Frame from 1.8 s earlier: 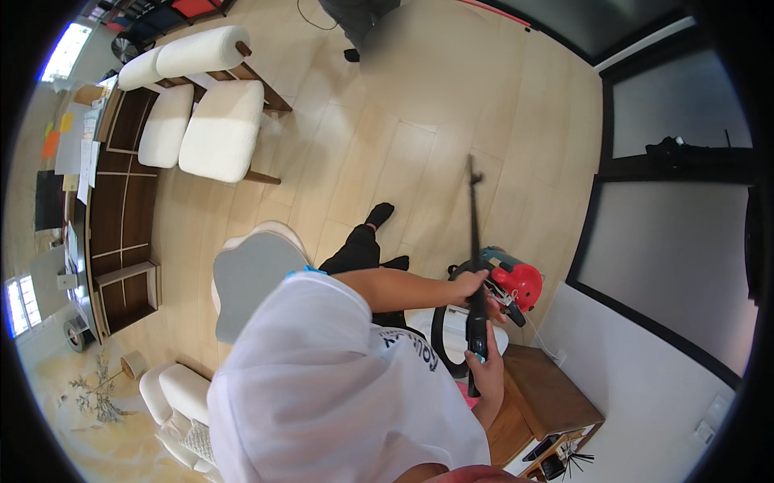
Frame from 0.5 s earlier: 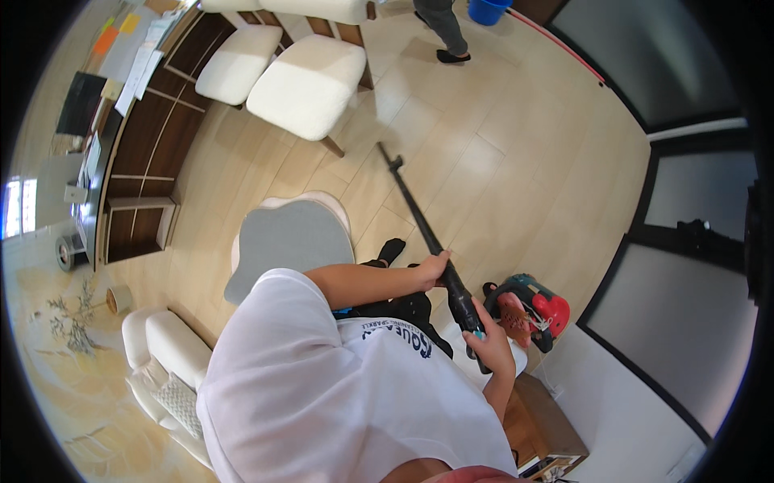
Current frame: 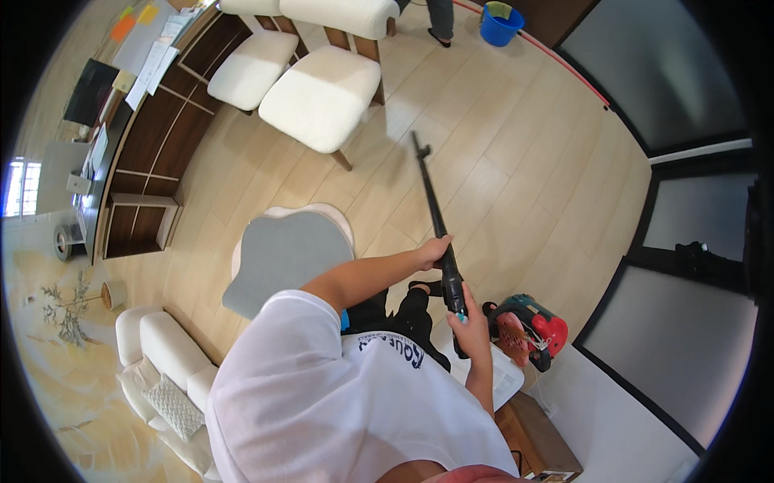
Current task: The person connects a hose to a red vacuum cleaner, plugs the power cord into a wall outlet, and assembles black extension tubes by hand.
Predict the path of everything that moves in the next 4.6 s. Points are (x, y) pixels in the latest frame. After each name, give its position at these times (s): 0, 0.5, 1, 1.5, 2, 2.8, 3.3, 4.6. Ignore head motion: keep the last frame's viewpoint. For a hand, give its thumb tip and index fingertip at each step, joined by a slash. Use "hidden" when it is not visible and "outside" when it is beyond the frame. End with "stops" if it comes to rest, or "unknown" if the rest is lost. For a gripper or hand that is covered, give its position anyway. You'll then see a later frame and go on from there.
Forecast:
black vacuum wand with hose: (440, 232) (468, 221) (561, 294) (593, 258) (580, 159) (610, 184) (620, 192) (563, 198)
left hand: (450, 233)/(450, 248) (474, 223)/(472, 235) (553, 296)/(546, 309) (586, 268)/(576, 279) (574, 169)/(570, 181) (606, 193)/(599, 202) (615, 199)/(608, 208) (558, 209)/(556, 224)
right hand: (448, 313)/(465, 281) (475, 295)/(492, 270) (545, 349)/(562, 334) (588, 301)/(600, 294) (594, 211)/(601, 199) (613, 214)/(619, 213) (616, 216)/(624, 216) (590, 273)/(590, 248)

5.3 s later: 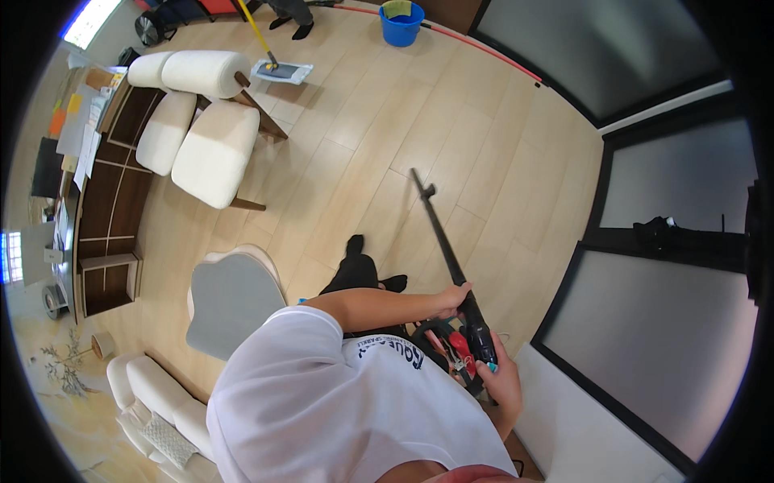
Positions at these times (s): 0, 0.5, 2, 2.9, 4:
black vacuum wand with hose: (457, 275) (341, 248) (377, 122) (443, 168) (337, 152)
left hand: (471, 283)/(473, 298) (351, 244)/(362, 256) (386, 129)/(387, 143) (447, 184)/(442, 203) (349, 160)/(352, 177)
right hand: (480, 365)/(492, 333) (382, 315)/(384, 282) (386, 177)/(400, 158) (418, 231)/(443, 212) (369, 198)/(379, 178)

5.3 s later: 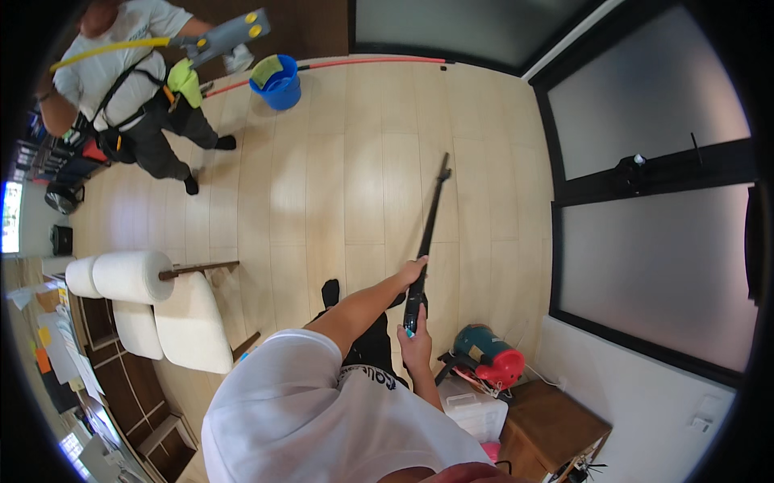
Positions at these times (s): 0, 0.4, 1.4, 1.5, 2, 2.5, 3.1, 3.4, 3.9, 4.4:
black vacuum wand with hose: (424, 248) (386, 226) (486, 197) (512, 209) (541, 230) (566, 272) (565, 302) (565, 343) (563, 380) (578, 366)
left hand: (426, 254)/(426, 270) (390, 230)/(390, 242) (488, 220)/(470, 227) (509, 234)/(492, 238) (531, 246)/(515, 248) (555, 279)/(544, 288) (548, 305)/(538, 313) (549, 353)/(534, 359) (548, 379)/(539, 382) (567, 324)/(550, 320)
right hand: (402, 327)/(425, 305) (418, 298)/(428, 273) (495, 271)/(509, 258) (504, 276)/(519, 269) (543, 286)/(552, 280) (550, 316)/(561, 314) (551, 345)/(559, 346) (554, 373)/(560, 379) (560, 380)/(560, 392) (569, 335)/(569, 353)

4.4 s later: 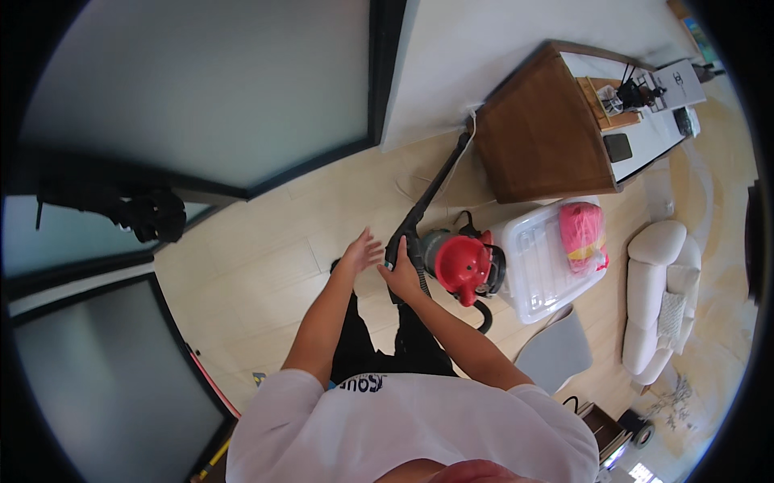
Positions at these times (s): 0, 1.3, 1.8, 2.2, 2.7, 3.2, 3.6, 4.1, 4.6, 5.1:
black vacuum wand with hose: (428, 197) (382, 278) (344, 311) (332, 323) (304, 335) (281, 364) (264, 335) (210, 302) (174, 311) (154, 324)
red and teal vacuum cleaner: (460, 261) (460, 261) (457, 259) (430, 251) (348, 256) (305, 272) stops
left hand: (367, 227)/(372, 237) (382, 267)/(388, 275) (342, 304)/(352, 308) (331, 314)/(339, 320) (304, 325)/(319, 326) (278, 355)/(288, 354) (258, 330)/(269, 328) (219, 283)/(226, 277) (178, 295)/(186, 288) (172, 333)/(192, 338)
right hand: (380, 267)/(408, 236) (465, 364)/(447, 319) (493, 248)/(497, 250) (444, 237)/(446, 232) (348, 249)/(347, 247) (302, 261)/(298, 262) (297, 256)/(301, 252) (262, 303)/(237, 279) (200, 320)/(186, 301) (183, 326)/(177, 311)

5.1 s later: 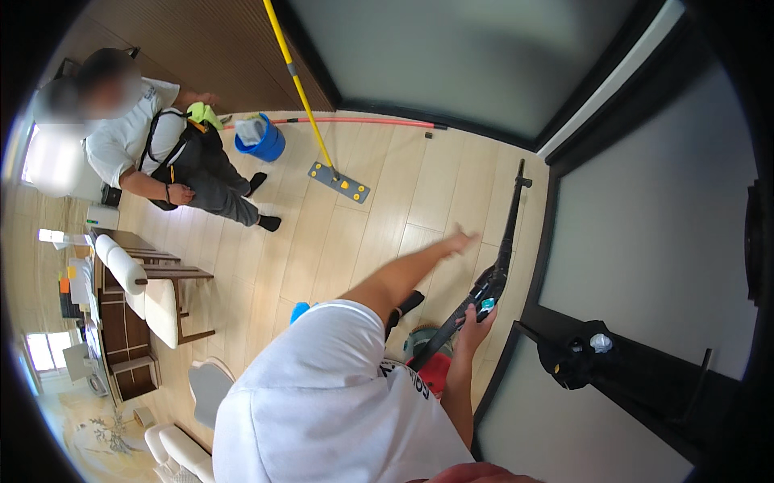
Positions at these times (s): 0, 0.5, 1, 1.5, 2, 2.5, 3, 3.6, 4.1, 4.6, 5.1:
black vacuum wand with hose: (507, 242) (525, 233) (525, 234) (523, 227) (522, 213) (524, 207) (523, 221) (512, 233) (470, 226) (483, 248) (541, 263)
left hand: (480, 233)/(456, 228) (303, 167)/(287, 158) (289, 179)/(268, 170) (265, 156)/(256, 139) (293, 190)/(282, 177) (294, 200)/(282, 186) (286, 218)/(274, 203) (280, 231)/(268, 216) (288, 237)/(274, 221) (293, 235)/(281, 219) (286, 236)/(272, 219)
right hand: (470, 307)/(490, 300) (491, 287)/(511, 284) (488, 286)/(513, 280) (487, 280)/(510, 277) (492, 259)/(501, 255) (492, 258)/(502, 251) (487, 274)/(498, 267) (475, 291)/(488, 280) (442, 295)/(457, 281) (460, 319)/(468, 311) (504, 319)/(510, 314)

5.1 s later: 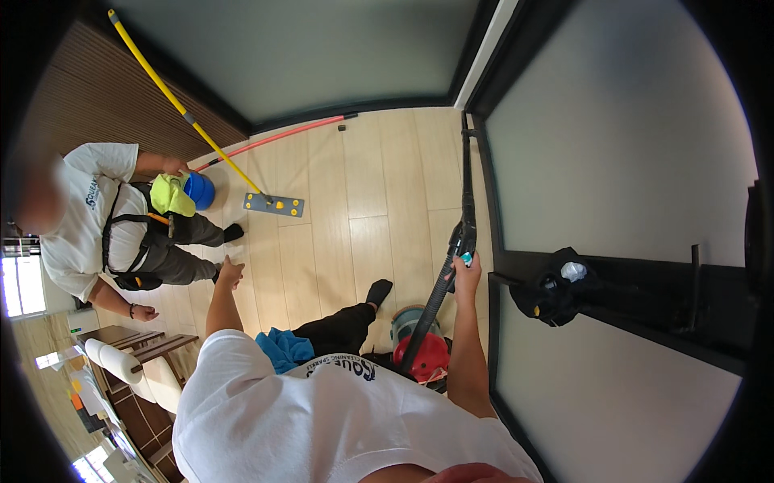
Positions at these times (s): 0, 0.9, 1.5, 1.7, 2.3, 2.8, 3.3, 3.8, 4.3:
black vacuum wand with hose: (468, 196) (462, 198) (462, 188) (464, 193) (381, 178) (307, 207) (293, 168) (276, 162) (273, 159)
left hand: (242, 265)/(225, 256) (239, 269)/(222, 260) (242, 258)/(226, 249) (244, 258)/(228, 250) (254, 246)/(235, 240) (251, 299)/(234, 294) (246, 285)/(236, 278) (218, 277)/(212, 273) (209, 282)/(203, 279)
right hand: (456, 256)/(461, 250) (443, 257)/(453, 247) (445, 246)/(456, 237) (443, 253)/(456, 244) (398, 239)/(402, 223) (345, 246)/(345, 232) (322, 215)/(325, 201) (298, 197)/(301, 184) (292, 194)/(295, 182)

